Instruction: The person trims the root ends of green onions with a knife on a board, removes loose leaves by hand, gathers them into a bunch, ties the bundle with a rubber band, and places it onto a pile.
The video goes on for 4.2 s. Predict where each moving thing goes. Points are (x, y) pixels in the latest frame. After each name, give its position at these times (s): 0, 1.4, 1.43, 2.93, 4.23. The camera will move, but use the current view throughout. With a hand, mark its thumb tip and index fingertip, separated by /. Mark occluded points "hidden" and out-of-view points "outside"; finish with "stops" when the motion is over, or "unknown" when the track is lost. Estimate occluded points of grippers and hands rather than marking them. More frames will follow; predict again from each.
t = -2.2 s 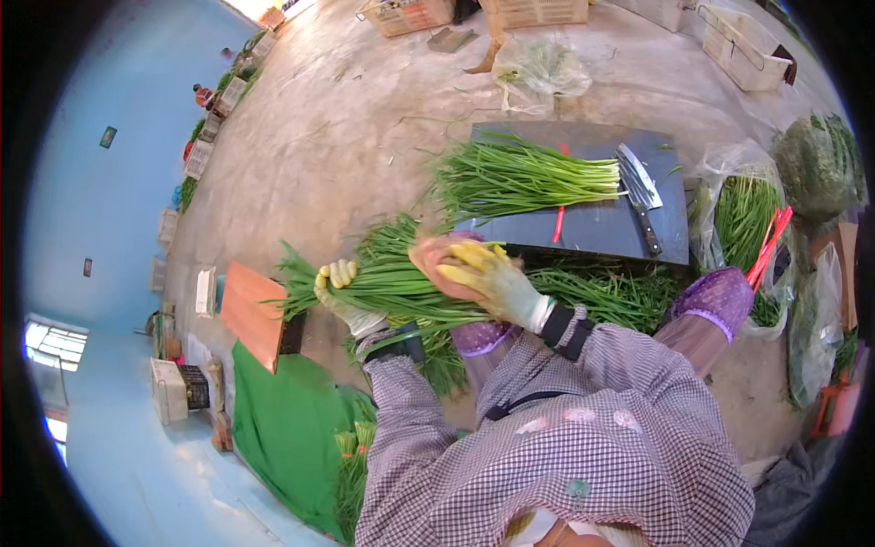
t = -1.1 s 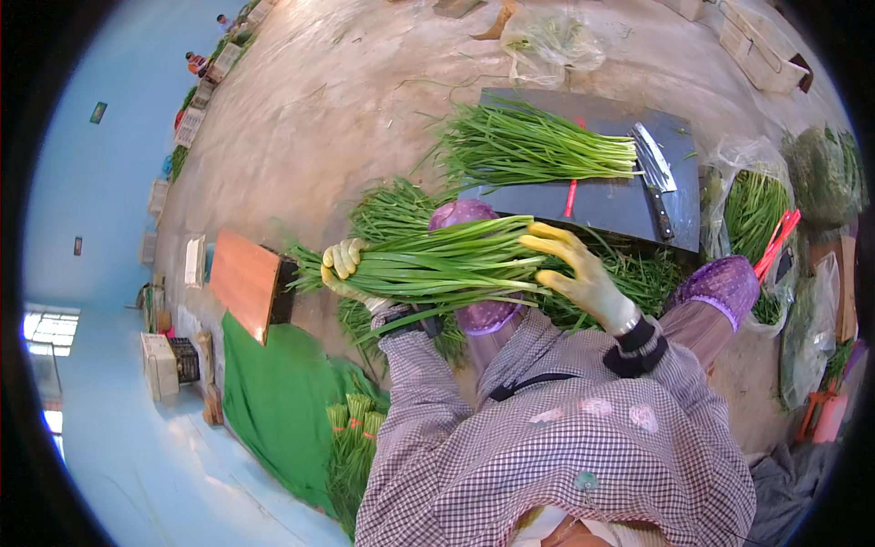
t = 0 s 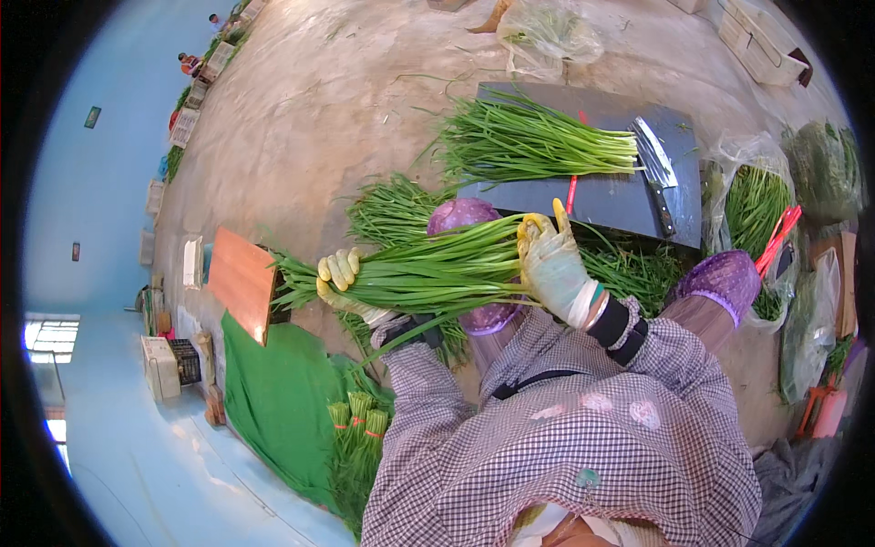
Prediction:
bunch of green onions: (427, 271) (438, 271) (437, 269) (513, 211) (482, 193)
left hand: (320, 280)/(326, 279) (334, 282)/(339, 288) (334, 281)/(338, 287) (426, 124)/(446, 123) (533, 210)/(545, 205)
right hand: (526, 259)/(530, 230) (532, 276)/(521, 254) (526, 274)/(515, 254) (596, 246)/(535, 262) (580, 242)/(565, 213)

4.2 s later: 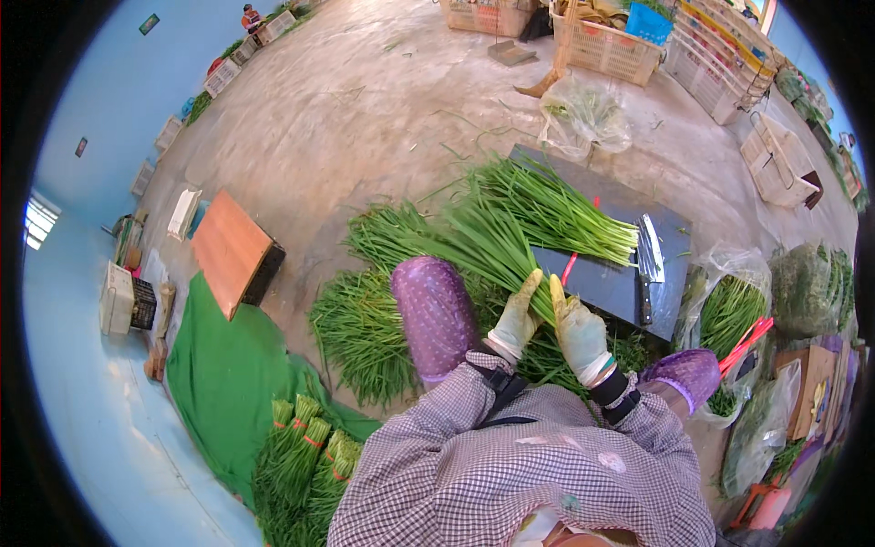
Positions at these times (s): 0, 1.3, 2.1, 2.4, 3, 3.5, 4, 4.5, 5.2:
bunch of green onions: (492, 246) (530, 203) (549, 216) (536, 208) stops
left hand: (534, 274)/(544, 273) (459, 172)/(461, 172) (596, 245)/(594, 212) (588, 255)/(589, 219) (367, 293)/(375, 289) (440, 263)/(426, 295) (421, 282)/(425, 282) (415, 292)/(413, 292) (427, 284)/(433, 281)
right hand: (567, 314)/(561, 285) (615, 233)/(604, 205) (632, 205)/(636, 199) (596, 216)/(603, 214) (592, 194)/(593, 180) (513, 280)/(508, 282) (463, 287)/(459, 284) (451, 268)/(462, 254) (427, 278)/(433, 285)

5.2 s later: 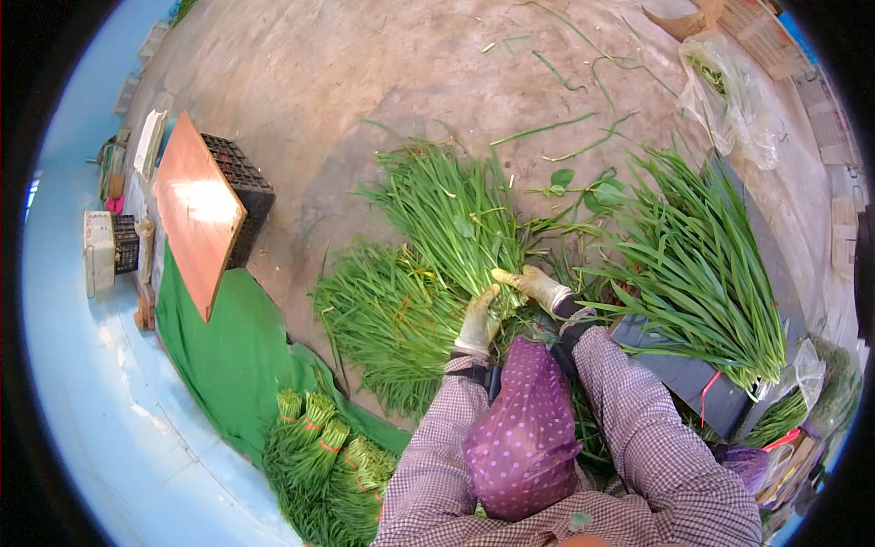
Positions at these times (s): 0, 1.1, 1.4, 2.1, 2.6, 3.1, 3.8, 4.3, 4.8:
bunch of green onions: (454, 222) (464, 227) (467, 226) (473, 224) (468, 228) (484, 141) (441, 304) (695, 375) (796, 436)
left hand: (494, 286)/(501, 278) (488, 288)/(496, 284) (499, 292)/(504, 292) (495, 296)/(504, 295) (507, 303)/(507, 292) (509, 277)/(505, 278) (614, 479)/(654, 407) (667, 476)/(682, 443) (695, 467)/(721, 432)
right hand: (495, 275)/(498, 276) (507, 289)/(512, 273) (513, 283)/(514, 269) (500, 298)/(512, 288) (510, 282)/(515, 276) (556, 246)/(554, 243) (614, 429)/(630, 404) (682, 531)/(704, 506) (768, 494)/(784, 459)

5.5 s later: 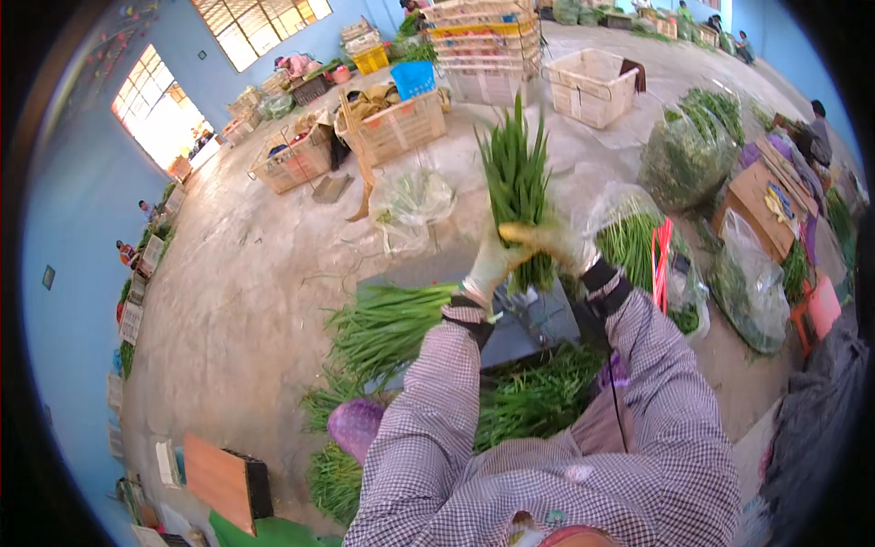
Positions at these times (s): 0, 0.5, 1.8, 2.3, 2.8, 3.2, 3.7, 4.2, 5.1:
bunch of green onions: (518, 198) (542, 217) (409, 389) (389, 425) (381, 424) (374, 446) (382, 444) (366, 450) (377, 445)
left hand: (539, 246)/(517, 210) (531, 261)/(516, 215) (384, 365)/(380, 352) (319, 420)/(323, 413) (320, 437)/(321, 428) (284, 474)/(285, 467) (320, 472)/(323, 465) (276, 480)/(278, 475) (290, 463)/(294, 458)
right hand: (505, 233)/(498, 201) (511, 188)/(505, 173) (505, 272)/(508, 257) (566, 291)/(566, 292) (463, 386)/(466, 384) (489, 384)/(495, 387) (439, 406)/(437, 400) (468, 403)/(462, 383) (448, 401)/(439, 404)

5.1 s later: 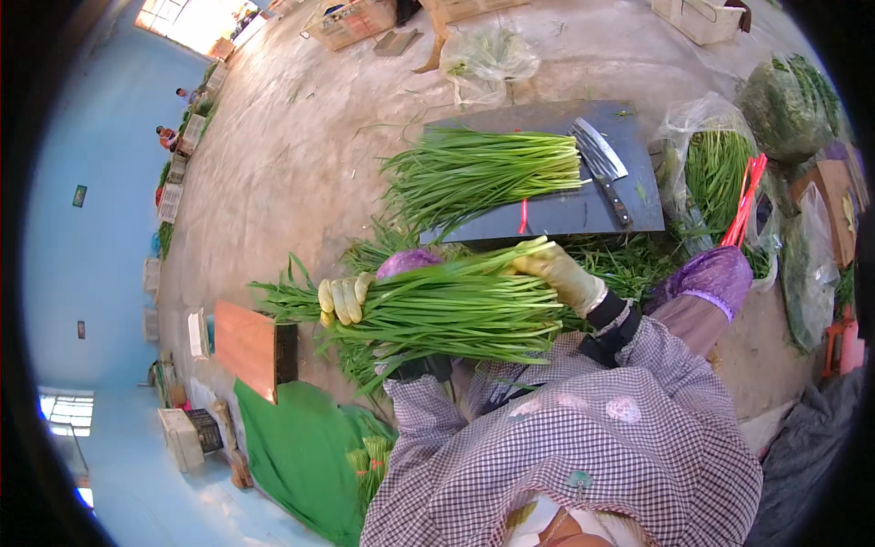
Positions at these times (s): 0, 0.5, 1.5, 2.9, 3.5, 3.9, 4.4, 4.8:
bunch of green onions: (431, 304) (431, 302) (441, 298) (424, 288) stops
left hand: (324, 321)/(329, 315) (348, 306)/(361, 295) (341, 309)/(345, 301) (328, 293)/(331, 291) (328, 300)/(331, 295) (329, 297)/(331, 294) (332, 304)/(334, 307) (333, 300)/(336, 301)
right hand: (521, 263)/(507, 265) (494, 263)/(497, 264) (549, 272)/(525, 266) (528, 263)/(531, 248) (632, 213)/(628, 222) (518, 258)/(525, 250) (575, 230)/(567, 233) (505, 273)/(508, 265)

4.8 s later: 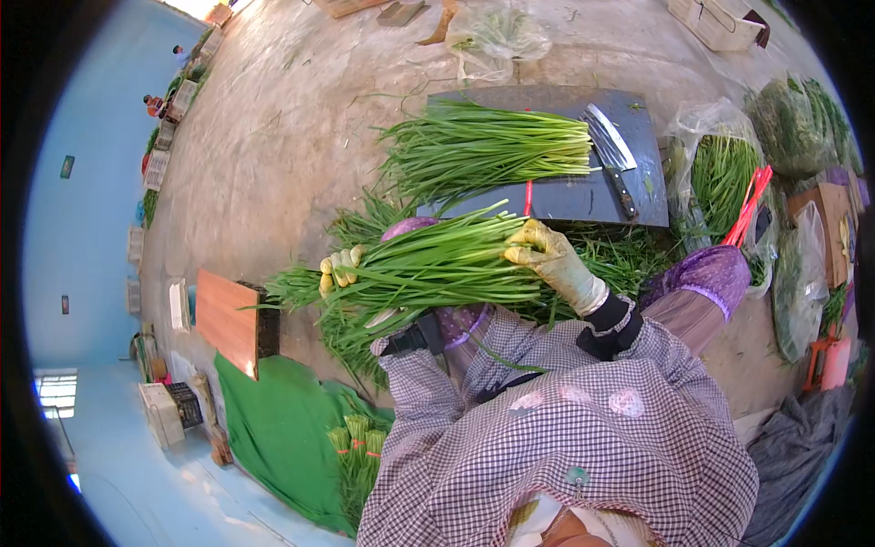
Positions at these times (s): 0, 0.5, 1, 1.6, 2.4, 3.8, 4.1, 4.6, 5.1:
left hand: (323, 275)/(327, 276) (322, 284)/(324, 280) (322, 298)/(325, 292) (326, 298)/(326, 283) (325, 294)/(328, 286) (327, 295)/(327, 281) (325, 295)/(326, 277) (326, 292)/(328, 280) (331, 303)/(328, 294)
right hand: (510, 255)/(512, 247) (532, 251)/(534, 244) (511, 257)/(504, 243) (602, 224)/(579, 229) (573, 262)/(577, 265) (579, 214)/(570, 220) (546, 251)/(530, 247) (514, 247)/(511, 238) (573, 242)/(574, 244)

